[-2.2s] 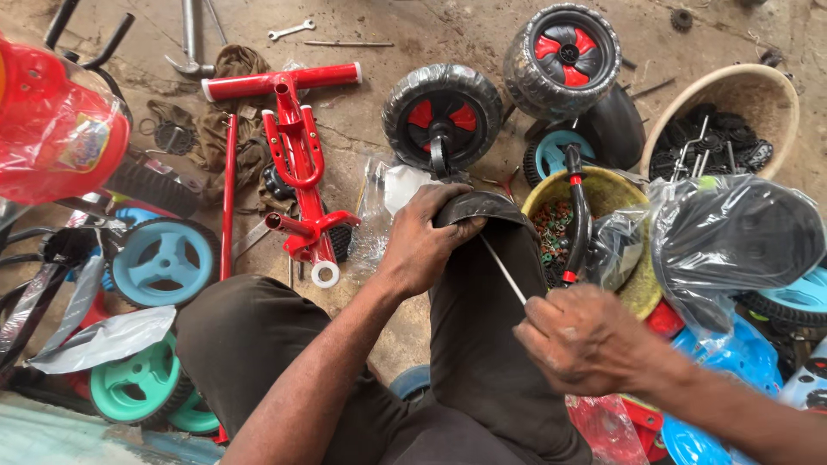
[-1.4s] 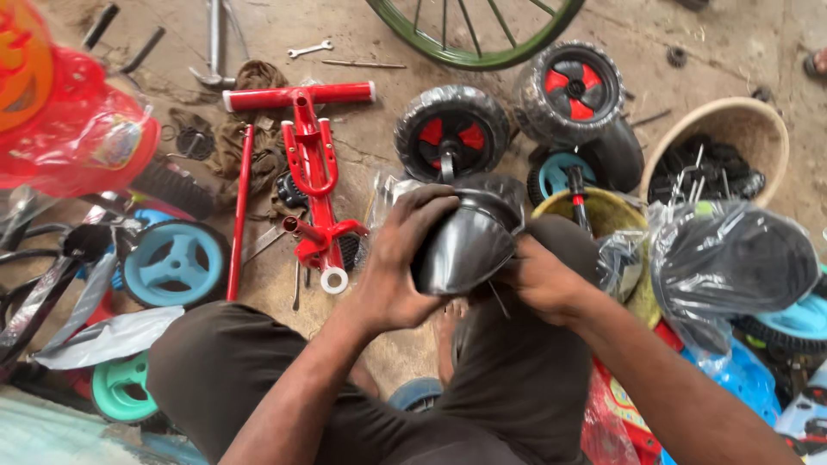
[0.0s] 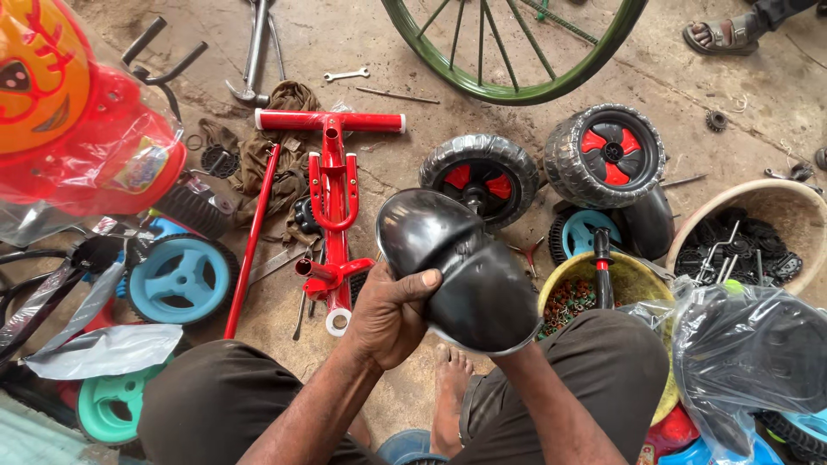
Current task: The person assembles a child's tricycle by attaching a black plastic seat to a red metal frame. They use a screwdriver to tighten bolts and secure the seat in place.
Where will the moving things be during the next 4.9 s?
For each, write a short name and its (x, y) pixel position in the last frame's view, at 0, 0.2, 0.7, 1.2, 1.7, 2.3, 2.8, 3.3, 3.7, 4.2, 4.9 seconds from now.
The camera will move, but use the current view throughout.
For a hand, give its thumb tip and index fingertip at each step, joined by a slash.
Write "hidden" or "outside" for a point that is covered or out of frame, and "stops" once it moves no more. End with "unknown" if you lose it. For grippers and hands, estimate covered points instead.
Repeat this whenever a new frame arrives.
black plastic mudguard: (457, 269) (453, 276) (457, 289) (454, 292) (453, 293) (451, 292) (450, 291) (450, 291) (452, 288) (419, 254) (443, 279)
left hand: (433, 276)/(442, 244) (434, 280)/(443, 252) (437, 297)/(455, 257) (439, 311)/(453, 257) (433, 310)/(454, 258) (431, 308)/(451, 258) (431, 302)/(448, 257) (432, 304)/(448, 257) (433, 310)/(447, 253) (445, 302)/(441, 253) (434, 313)/(443, 254)
right hand: (475, 287)/(463, 267) (477, 289)/(461, 272) (483, 309)/(457, 284) (483, 290)/(465, 276) (471, 310)/(460, 289) (466, 322)/(466, 301) (471, 333)/(469, 306) (459, 327)/(455, 301) (461, 294)/(458, 276) (488, 288)/(492, 268) (488, 284)/(483, 276)

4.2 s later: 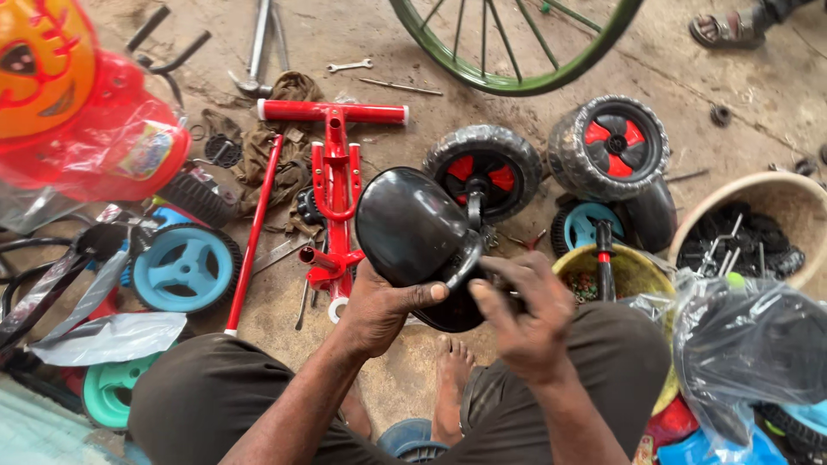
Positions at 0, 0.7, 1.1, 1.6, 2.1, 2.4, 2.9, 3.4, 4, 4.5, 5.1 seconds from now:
black plastic mudguard: (420, 245) (442, 271) (408, 240) (466, 220) (469, 228) (466, 228) (467, 216) (498, 203) (437, 235) (416, 229) (415, 263)
red metal front fork: (331, 264) (331, 264) (331, 264) (337, 258) (337, 261) (345, 264) (340, 256) (288, 210) (359, 231) (361, 238) (379, 232)
left hand: (444, 293)/(441, 246) (433, 304)/(444, 246) (413, 277)/(410, 233) (336, 269)/(306, 267) (339, 256)/(328, 239) (349, 261)/(332, 252) (342, 252)/(335, 250) (279, 197)/(270, 208) (343, 222)/(347, 215) (342, 235)/(340, 219) (348, 209)/(366, 216)
right hand: (487, 281)/(492, 261) (488, 279)/(483, 272) (486, 241)/(464, 230) (511, 234)/(517, 213) (518, 237)/(518, 219) (520, 238)/(519, 221) (538, 233)/(531, 208) (552, 226)/(556, 206) (487, 239)/(484, 214) (460, 244)/(453, 223) (443, 253)/(423, 228)

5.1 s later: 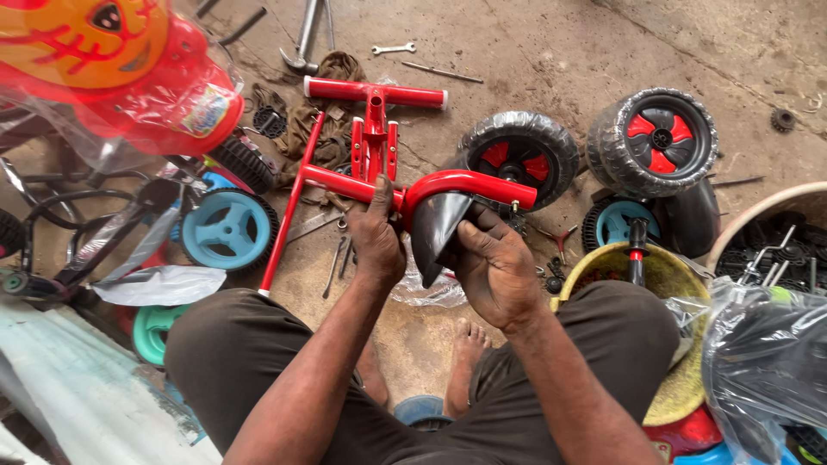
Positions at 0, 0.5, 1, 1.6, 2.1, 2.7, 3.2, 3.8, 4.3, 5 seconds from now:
black plastic mudguard: (439, 232) (477, 269) (428, 324) (453, 272) (457, 267) (442, 261) (438, 259) (436, 258) (431, 253) (372, 236)
red metal front fork: (407, 203) (451, 216) (457, 262) (487, 236) (495, 238) (476, 232) (470, 221) (471, 219) (461, 214) (383, 237)
left hand: (379, 179)/(395, 189) (420, 204)/(463, 213) (421, 255)/(439, 264) (397, 247)/(419, 229) (397, 278)/(425, 236) (409, 273)/(423, 274) (401, 262)/(429, 247) (409, 268)/(432, 255) (401, 273)/(413, 270) (353, 266)/(355, 281)
right hand: (468, 224)/(450, 199) (497, 260)/(522, 206) (446, 281)/(431, 248) (474, 253)/(473, 214) (474, 253)/(468, 210) (456, 244)/(461, 213) (453, 257)/(458, 223) (454, 254)/(458, 224) (465, 259)/(460, 217) (475, 255)/(473, 251)

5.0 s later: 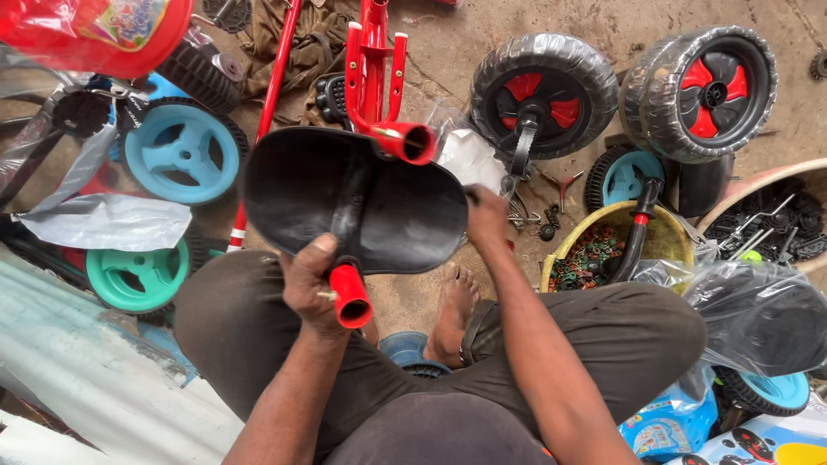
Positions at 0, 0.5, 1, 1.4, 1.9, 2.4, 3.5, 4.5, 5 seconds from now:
black plastic mudguard: (353, 201) (420, 246) (454, 334) (470, 347) (469, 336) (456, 324) (477, 312) (557, 280) (508, 294)
red metal front fork: (368, 207) (475, 223) (457, 346) (471, 366) (471, 359) (454, 350) (502, 332) (494, 308) (480, 341)
small metal bolt: hidden hidden hidden (554, 321) (517, 294) (505, 292) (524, 275) (528, 295) (530, 304)
left hand: (328, 241)/(331, 261) (375, 260)/(388, 236) (430, 313)/(441, 308) (448, 330)/(461, 323) (393, 309)/(442, 280) (433, 354)/(433, 318) (429, 312)/(444, 301) (490, 288)/(498, 260) (467, 303)/(483, 274)
right hand: (465, 199)/(463, 192) (418, 232)/(415, 229) (496, 189)/(497, 184) (560, 338)/(573, 319) (519, 300)/(529, 288) (506, 299)/(512, 287) (527, 276)/(531, 260) (576, 272)/(553, 257) (538, 308)/(529, 294)

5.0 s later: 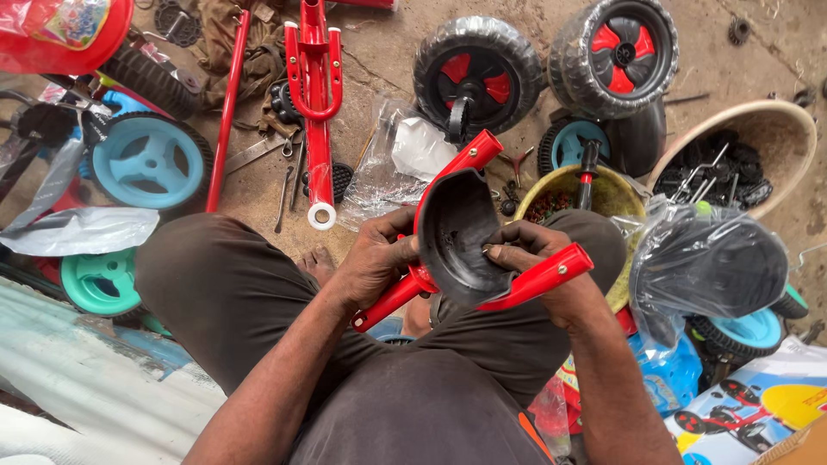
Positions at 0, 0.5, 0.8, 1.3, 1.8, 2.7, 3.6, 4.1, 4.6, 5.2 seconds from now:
black plastic mudguard: (463, 239) (480, 281) (478, 290) (485, 265) (479, 261) (479, 254) (481, 254) (480, 254) (484, 257) (483, 244)
red metal front fork: (439, 282) (447, 317) (447, 327) (447, 313) (448, 310) (448, 303) (448, 304) (447, 303) stops
small metal bolt: (487, 249) (511, 286) (511, 295) (502, 269) (490, 268) (481, 263) (479, 265) hidden hidden (476, 255)
left hand: (420, 245)/(436, 223) (445, 278)/(462, 261) (450, 280)/(468, 263) (446, 270)/(464, 259) (447, 272)/(462, 256) (442, 267)/(459, 263) (443, 267)/(459, 262) (444, 266)/(464, 263) (445, 268)/(464, 260) (440, 264)/(461, 253)
right hand: (494, 251)/(486, 241) (518, 292)/(518, 278) (517, 303)/(526, 289) (505, 274)/(515, 262) (492, 273)/(500, 260) (489, 267)/(486, 257) (484, 272)/(485, 256) (479, 267)/(481, 260) (481, 265)/(487, 257) (485, 326)/(486, 260)

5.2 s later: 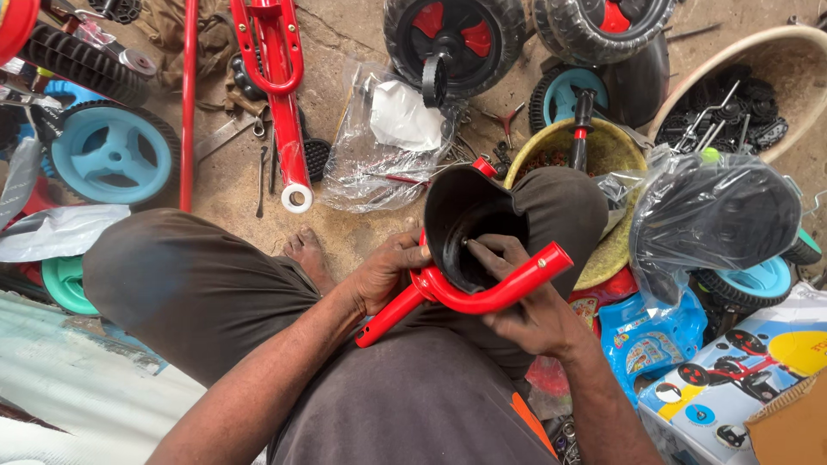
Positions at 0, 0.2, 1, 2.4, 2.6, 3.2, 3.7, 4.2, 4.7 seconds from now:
black plastic mudguard: (473, 229) (475, 234) (444, 246) (435, 243) (430, 244) (431, 248) (434, 248) (429, 245) (435, 250)
red metal front fork: (437, 287) (437, 289) (433, 293) (426, 306) stops
left hand: (429, 252)/(452, 238) (431, 250)/(455, 237) (416, 263)/(439, 249) (395, 266)/(434, 268) (389, 269)/(432, 272) (382, 268)/(434, 275) (385, 266)/(434, 275) (376, 263)/(434, 277) (380, 259)/(433, 287)
right hand: (479, 316)/(476, 247) (457, 295)/(469, 238) (488, 317)/(459, 271) (487, 323)/(448, 275) (487, 328)/(446, 280) (489, 333)/(457, 285) (492, 337)/(454, 295) (487, 332)/(448, 277) (501, 329)/(466, 274)

